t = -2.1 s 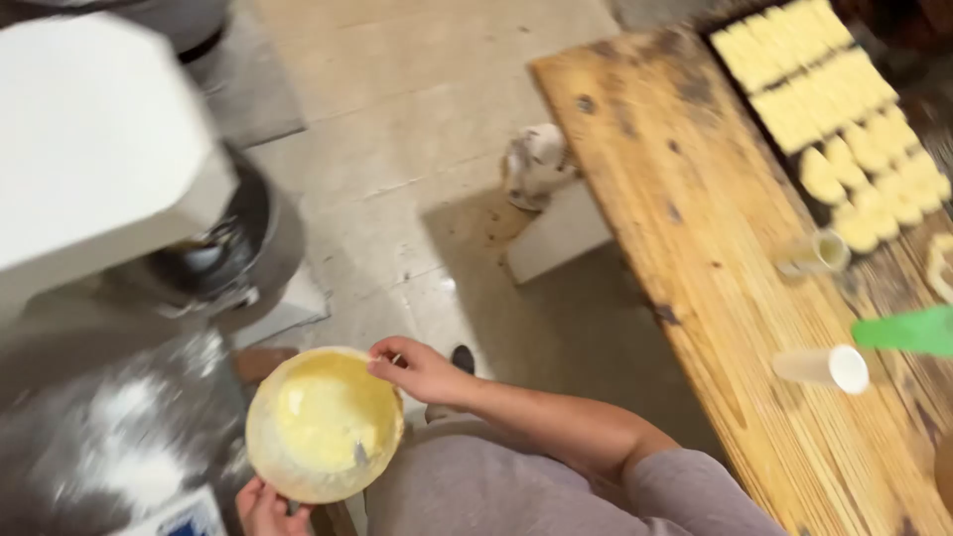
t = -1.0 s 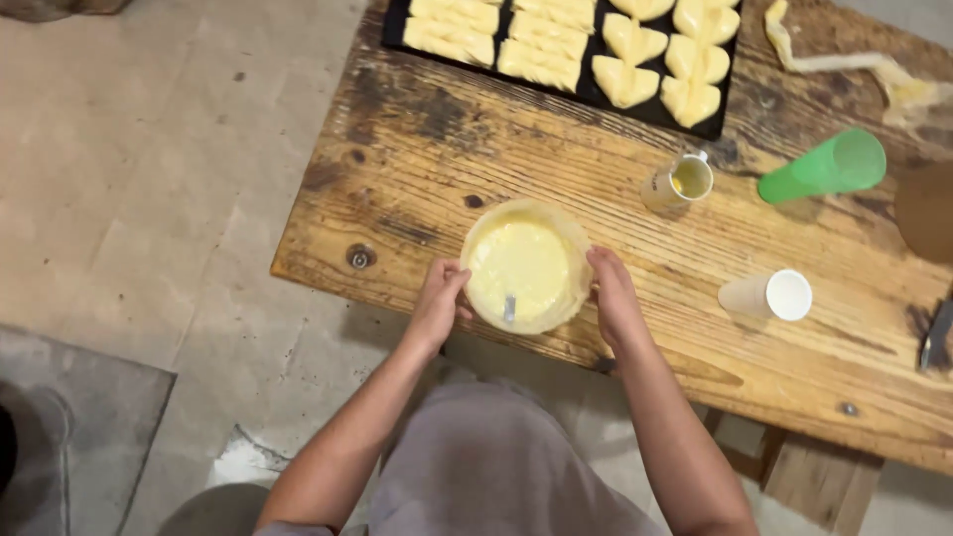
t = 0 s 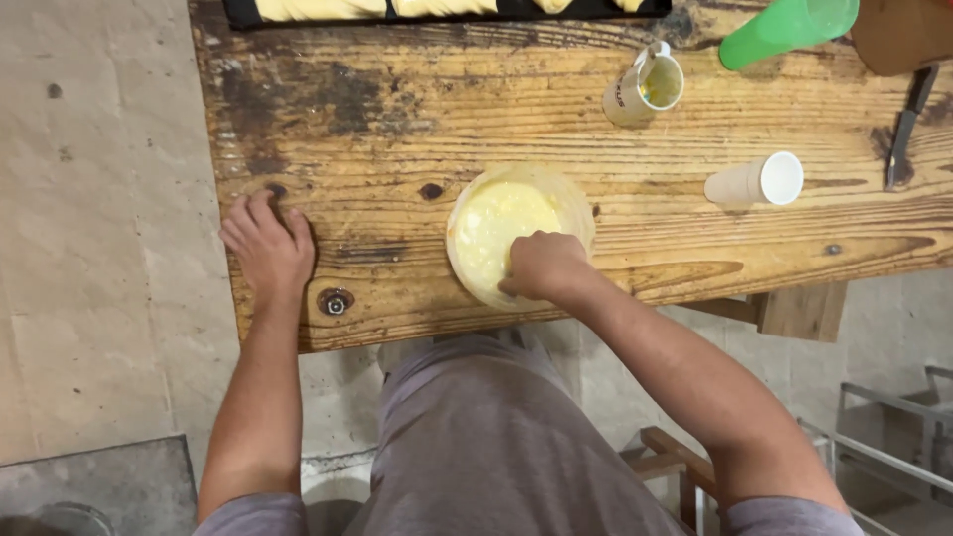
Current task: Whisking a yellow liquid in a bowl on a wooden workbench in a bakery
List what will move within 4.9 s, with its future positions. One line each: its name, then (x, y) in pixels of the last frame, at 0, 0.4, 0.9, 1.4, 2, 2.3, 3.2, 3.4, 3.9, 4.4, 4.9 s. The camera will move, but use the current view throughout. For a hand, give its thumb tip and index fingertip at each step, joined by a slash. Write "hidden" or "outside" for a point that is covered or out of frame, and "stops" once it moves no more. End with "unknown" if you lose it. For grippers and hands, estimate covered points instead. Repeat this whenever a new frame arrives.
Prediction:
small metal fork: (506, 283) (525, 218) (494, 207) (522, 258) (515, 195) (489, 254) (511, 260) (536, 230) (508, 256) (507, 245) (503, 245)
right hand: (503, 288)/(526, 273) (549, 241)/(557, 244) (518, 206)/(519, 215) (543, 256)/(546, 267) (535, 202)/(533, 204) (510, 256)/(510, 263) (534, 254)/(538, 265) (563, 227)/(562, 244) (528, 254)/(530, 263) (528, 245)/(530, 258) (525, 247)/(526, 260)

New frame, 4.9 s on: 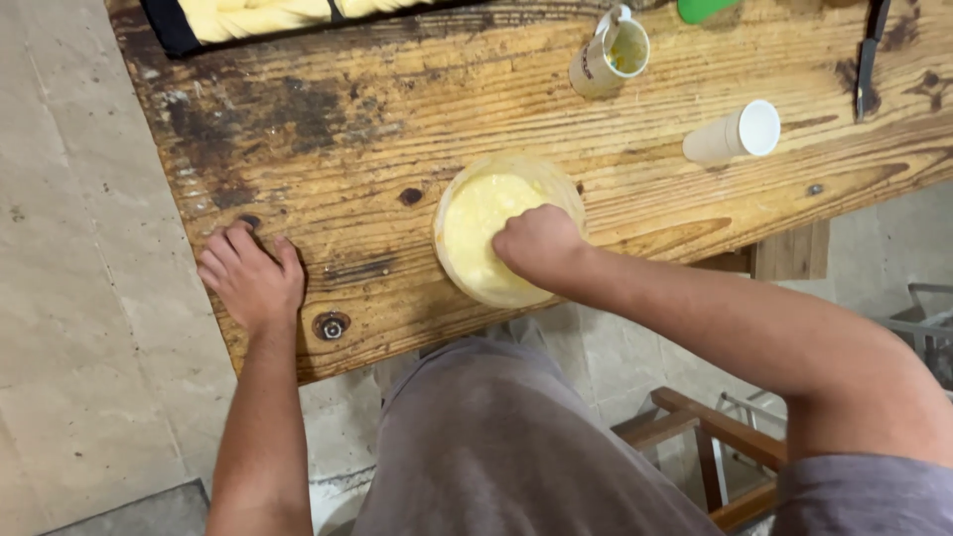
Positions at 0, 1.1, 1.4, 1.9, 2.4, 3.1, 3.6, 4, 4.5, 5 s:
small metal fork: (496, 246) (489, 206) (514, 218) (503, 200) (503, 205) (475, 227) (487, 204) (520, 244) (470, 247) (482, 198)
right hand: (518, 243)/(521, 256) (506, 205)/(508, 214) (532, 209)/(535, 216) (524, 201)/(523, 206) (522, 199)/(523, 207) (494, 229)/(495, 233) (511, 208)/(508, 212) (543, 231)/(548, 245) (489, 243)/(493, 253) (503, 199)/(501, 201)

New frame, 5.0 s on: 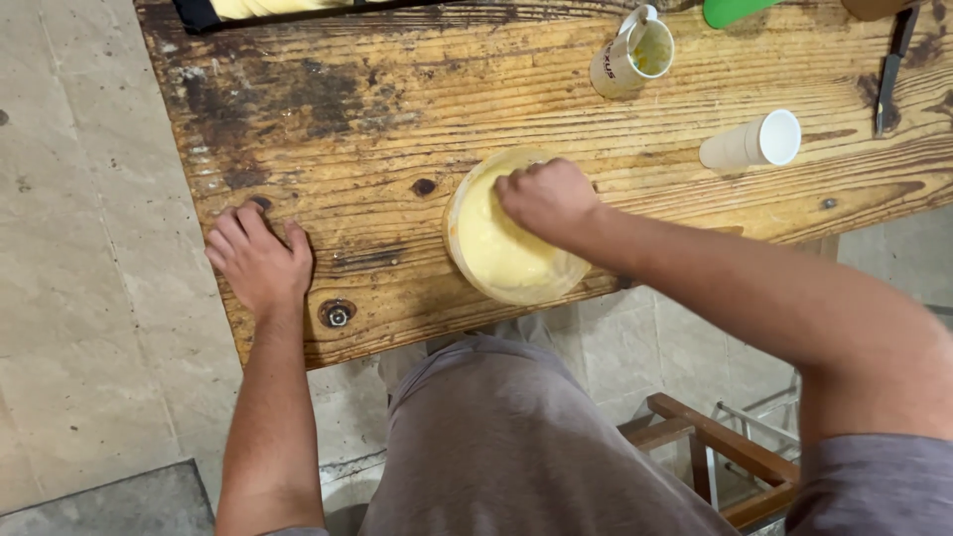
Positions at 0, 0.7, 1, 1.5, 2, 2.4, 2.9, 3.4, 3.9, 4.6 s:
small metal fork: (499, 191) (487, 230) (531, 214) (526, 227) (518, 225) (513, 219) (512, 208) (507, 216) (501, 226) (508, 232)
right hand: (520, 193)/(518, 195) (508, 229)/(508, 235) (558, 205)/(560, 218) (553, 216)/(553, 223) (540, 210)/(549, 219) (539, 203)/(544, 212) (536, 203)/(540, 211) (522, 210)/(536, 208) (524, 223)/(532, 224) (528, 224)/(536, 226)

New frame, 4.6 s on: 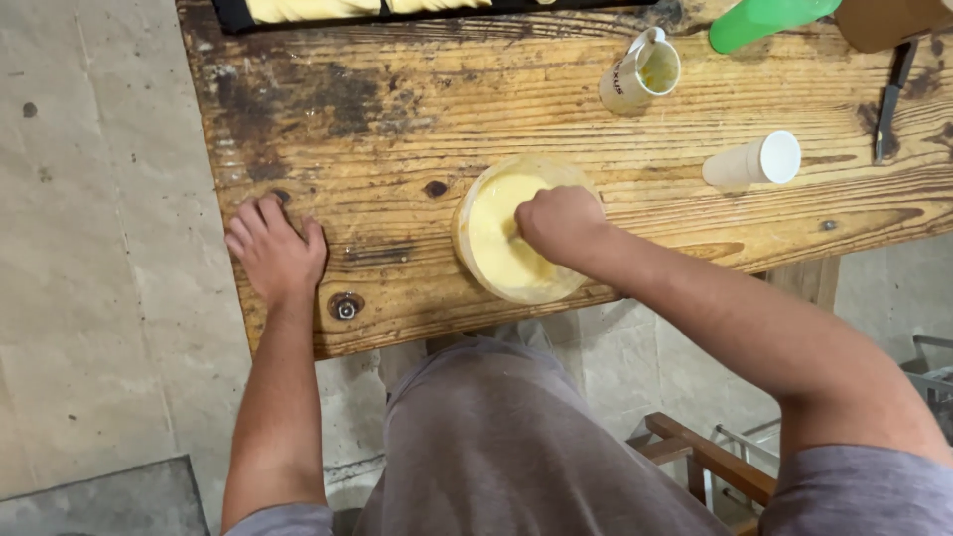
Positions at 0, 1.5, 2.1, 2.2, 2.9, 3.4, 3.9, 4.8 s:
small metal fork: (514, 234) (545, 216) (538, 231) (524, 198) (537, 247) (525, 248) (533, 249) (547, 263)
right hand: (534, 227)/(541, 230) (565, 210)/(570, 219) (559, 214)/(564, 227) (541, 200)/(544, 207) (545, 241)/(566, 250) (542, 243)/(562, 255) (559, 239)/(580, 249) (634, 244)/(602, 261)

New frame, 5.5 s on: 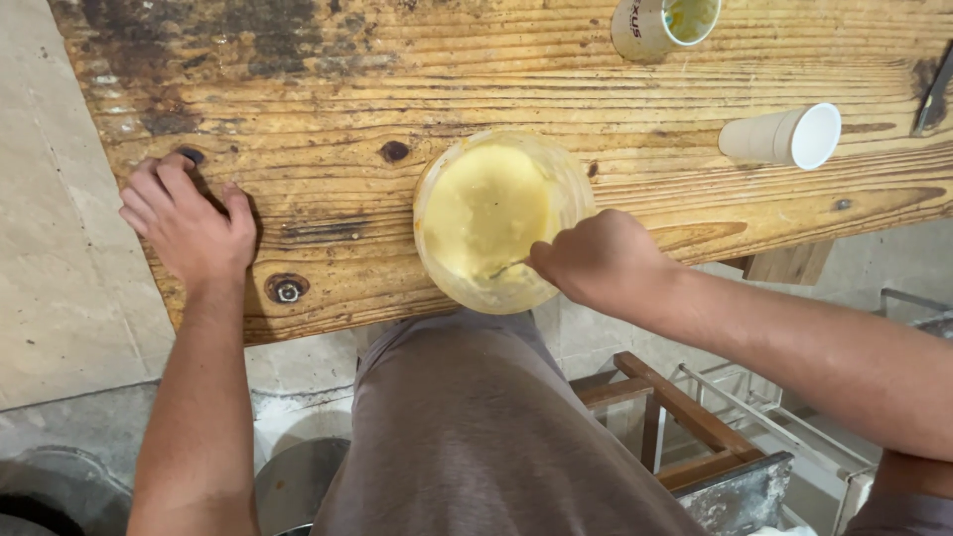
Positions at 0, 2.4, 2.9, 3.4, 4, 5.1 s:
small metal fork: (508, 268) hidden hidden hidden (478, 242) (513, 205)
right hand: (554, 265)/(572, 270) (483, 233)/(493, 235) (550, 208)/(539, 211) (495, 258)/(514, 247) (493, 243)/(498, 244) (540, 219)/(546, 226)

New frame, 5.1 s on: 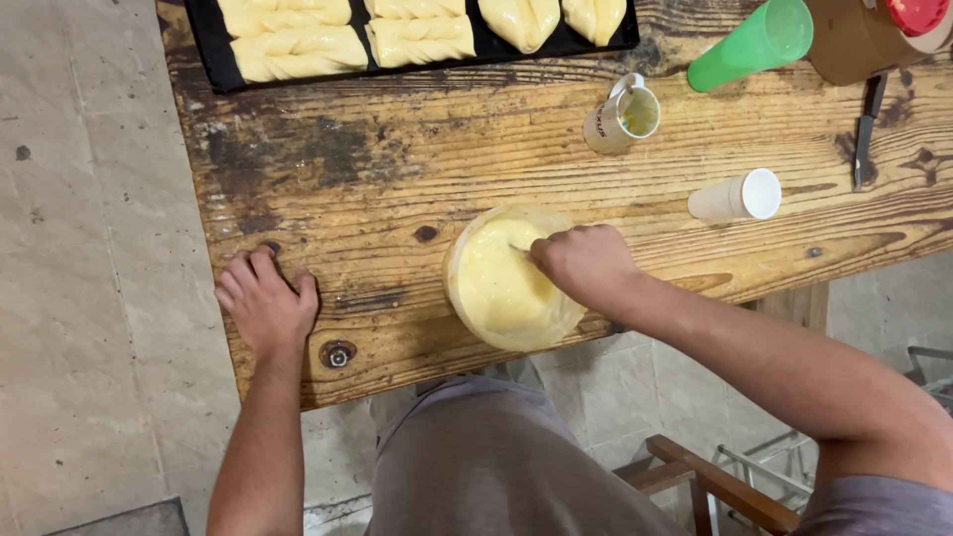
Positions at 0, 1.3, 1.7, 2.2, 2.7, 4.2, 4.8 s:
small metal fork: (520, 250) (539, 241) (530, 241) (552, 284) (508, 303) (502, 277) (512, 296)
right hand: (543, 259)/(549, 265) (556, 254)/(569, 264) (553, 254)/(566, 263) (563, 281)/(577, 290) (524, 297)/(538, 307) (525, 275)/(535, 288) (534, 289)/(542, 297)

